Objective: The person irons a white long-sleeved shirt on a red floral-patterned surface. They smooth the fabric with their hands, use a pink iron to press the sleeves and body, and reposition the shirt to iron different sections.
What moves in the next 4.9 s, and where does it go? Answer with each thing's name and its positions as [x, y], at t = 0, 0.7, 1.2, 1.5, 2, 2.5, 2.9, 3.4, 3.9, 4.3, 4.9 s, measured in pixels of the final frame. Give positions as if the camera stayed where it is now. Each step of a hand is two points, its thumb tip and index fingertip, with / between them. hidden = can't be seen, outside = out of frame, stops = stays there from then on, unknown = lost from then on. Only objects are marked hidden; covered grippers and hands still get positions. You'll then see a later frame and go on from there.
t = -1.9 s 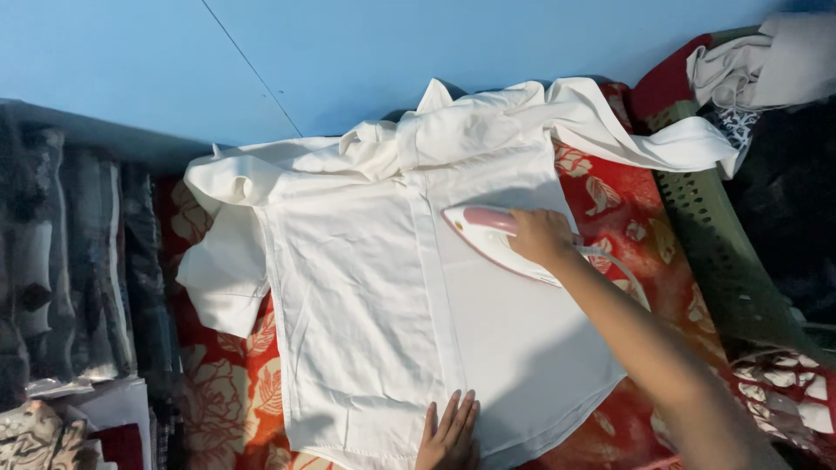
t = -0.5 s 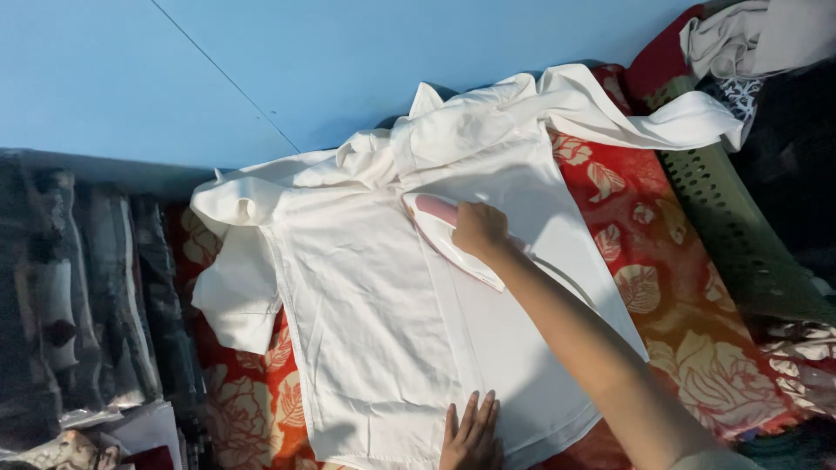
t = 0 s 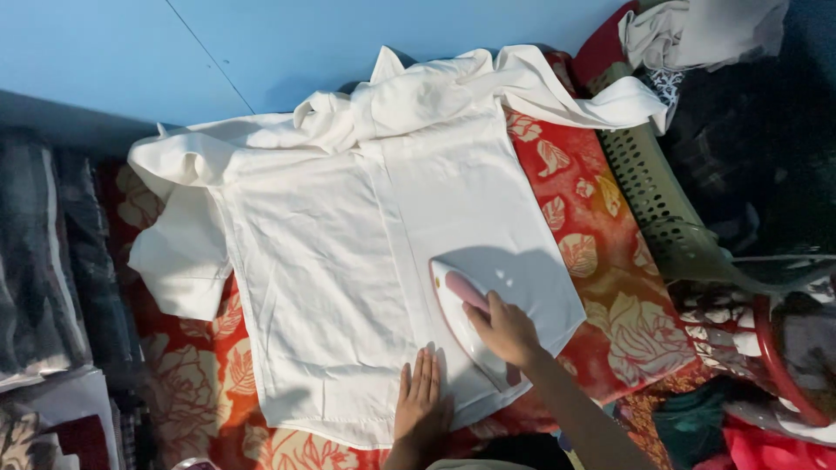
pink and white iron: [474, 317] [478, 353] [498, 336] [555, 316] [509, 341] [478, 337] [536, 299] [523, 256] [495, 249] [466, 255] [482, 258]
right hand: [469, 305]/[486, 312] [471, 342]/[489, 346] [493, 323]/[508, 334] [558, 289]/[565, 308] [512, 327]/[523, 336] [476, 327]/[493, 334] [535, 281]/[539, 297] [514, 235]/[525, 244] [486, 235]/[498, 243] [451, 239]/[470, 243] [471, 241]/[490, 247]

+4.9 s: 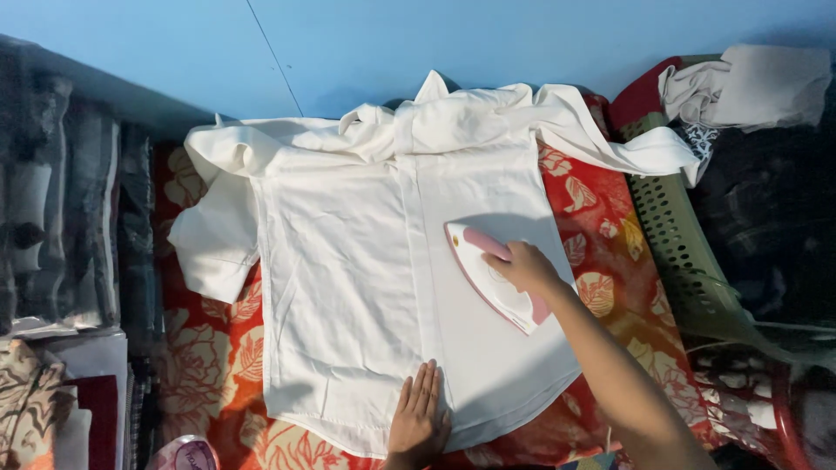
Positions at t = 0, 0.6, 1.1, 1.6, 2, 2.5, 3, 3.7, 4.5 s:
pink and white iron: [496, 275] [482, 302] [539, 227] [538, 237] [538, 222] [524, 225] [471, 260] [320, 320] [314, 354]
left hand: [448, 414]/[437, 370] [453, 415]/[439, 372] [448, 413]/[436, 372] [449, 418]/[438, 376] [450, 415]/[439, 376] [438, 405]/[441, 378] [433, 401]/[427, 369] [294, 355]/[280, 362] [294, 415]/[262, 397]
right hand: [488, 257]/[505, 266] [476, 286]/[494, 294] [537, 198]/[547, 222] [539, 209]/[542, 231] [540, 192]/[550, 212] [520, 204]/[527, 219] [462, 241]/[478, 255] [307, 320]/[326, 302] [301, 361]/[325, 345]

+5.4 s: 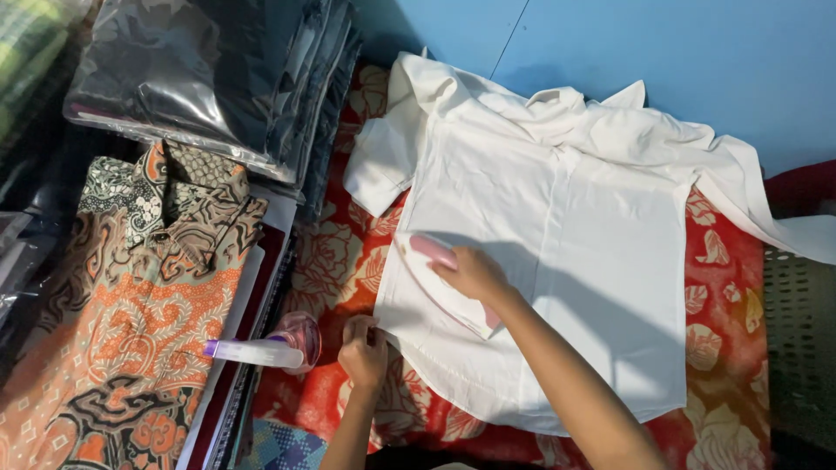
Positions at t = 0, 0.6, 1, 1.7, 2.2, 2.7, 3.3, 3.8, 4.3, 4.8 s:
pink and white iron: [448, 282] [449, 324] [484, 350] [488, 351] [457, 367] [455, 346] [442, 339] [464, 328] [472, 332] [475, 338]
left hand: [378, 335]/[374, 324] [376, 331]/[365, 322] [376, 331]/[366, 321] [378, 333]/[367, 321] [376, 334]/[369, 323] [376, 331]/[366, 319] [369, 336]/[364, 321] [359, 364]/[352, 327] [365, 355]/[350, 317] [363, 356]/[356, 315]
right hand: [433, 272]/[453, 278] [438, 321]/[457, 318] [474, 334]/[488, 344] [475, 335]/[485, 343] [439, 357]/[464, 359] [436, 337]/[454, 340] [419, 331]/[441, 330] [450, 316]/[465, 321] [458, 320]/[475, 325] [462, 324]/[478, 332]

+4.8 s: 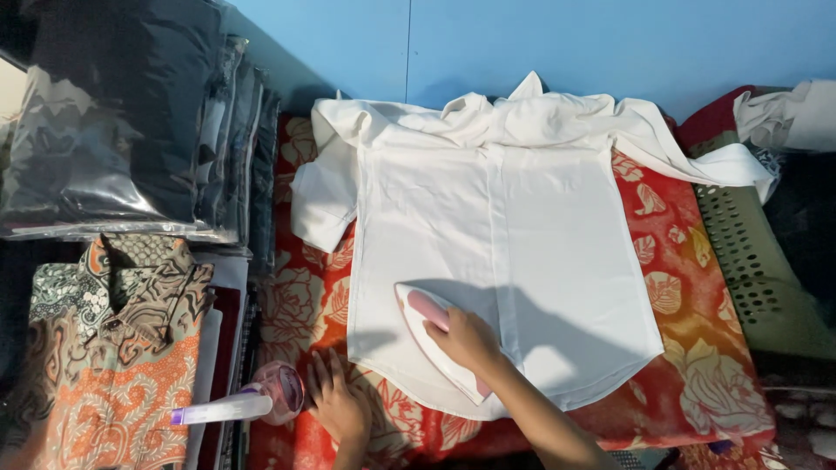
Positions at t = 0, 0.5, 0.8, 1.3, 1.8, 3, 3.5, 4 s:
pink and white iron: [444, 338] [447, 332] [439, 361] [432, 340] [458, 364] [429, 347] [414, 336] [399, 296]
left hand: [349, 388]/[331, 350] [351, 390]/[339, 349] [350, 389]/[340, 348] [346, 381]/[339, 345] [345, 366]/[337, 335] [346, 367]/[340, 337] [356, 356]/[340, 339] [357, 357]/[339, 340]
right hand: [429, 328]/[447, 332] [433, 323]/[450, 327] [425, 360]/[442, 355] [413, 330]/[436, 334] [443, 358]/[458, 352] [409, 345]/[430, 345] [396, 331]/[412, 325] [384, 285]/[403, 291]

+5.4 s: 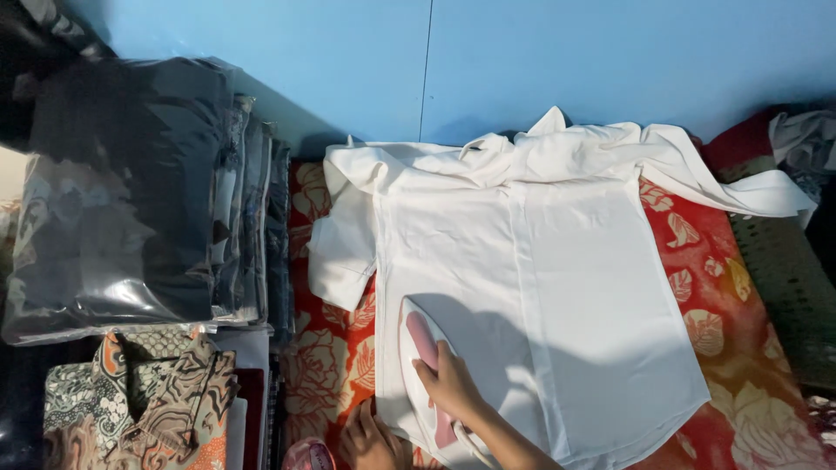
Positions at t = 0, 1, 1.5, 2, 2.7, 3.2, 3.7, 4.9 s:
pink and white iron: [432, 375] [498, 388] [512, 369] [504, 352] [505, 361] [498, 340] [473, 335] [432, 369]
right hand: [416, 364]/[431, 361] [494, 372]/[501, 374] [505, 351]/[511, 352] [498, 336]/[506, 338] [498, 346]/[505, 350] [490, 324]/[497, 326] [464, 321]/[472, 325] [412, 356]/[423, 358]

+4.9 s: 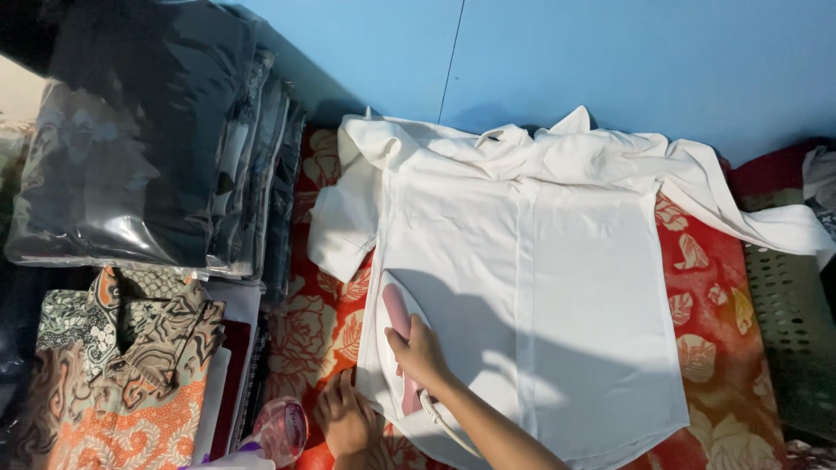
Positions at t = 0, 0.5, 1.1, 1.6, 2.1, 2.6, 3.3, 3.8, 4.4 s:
pink and white iron: [408, 346] [405, 369] [399, 382] [438, 386] [487, 362] [494, 306] [488, 306] [476, 319] [534, 402]
right hand: [389, 330]/[400, 334] [391, 359]/[404, 362] [382, 370]/[398, 373] [429, 376]/[440, 377] [491, 346]/[495, 355] [501, 285]/[505, 294] [491, 288]/[493, 294] [473, 305]/[477, 313] [549, 390]/[547, 384]

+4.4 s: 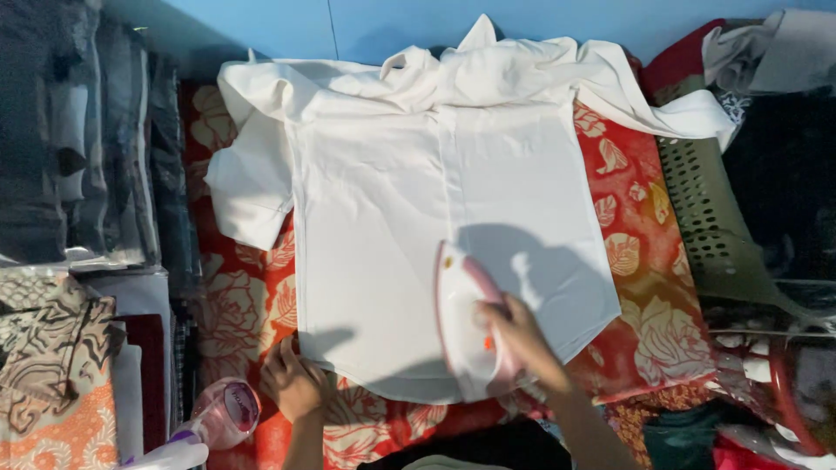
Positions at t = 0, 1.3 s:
left hand: [306, 362]/[290, 339] [444, 408]/[442, 385]
right hand: [484, 306]/[484, 302] [488, 338]/[479, 322]

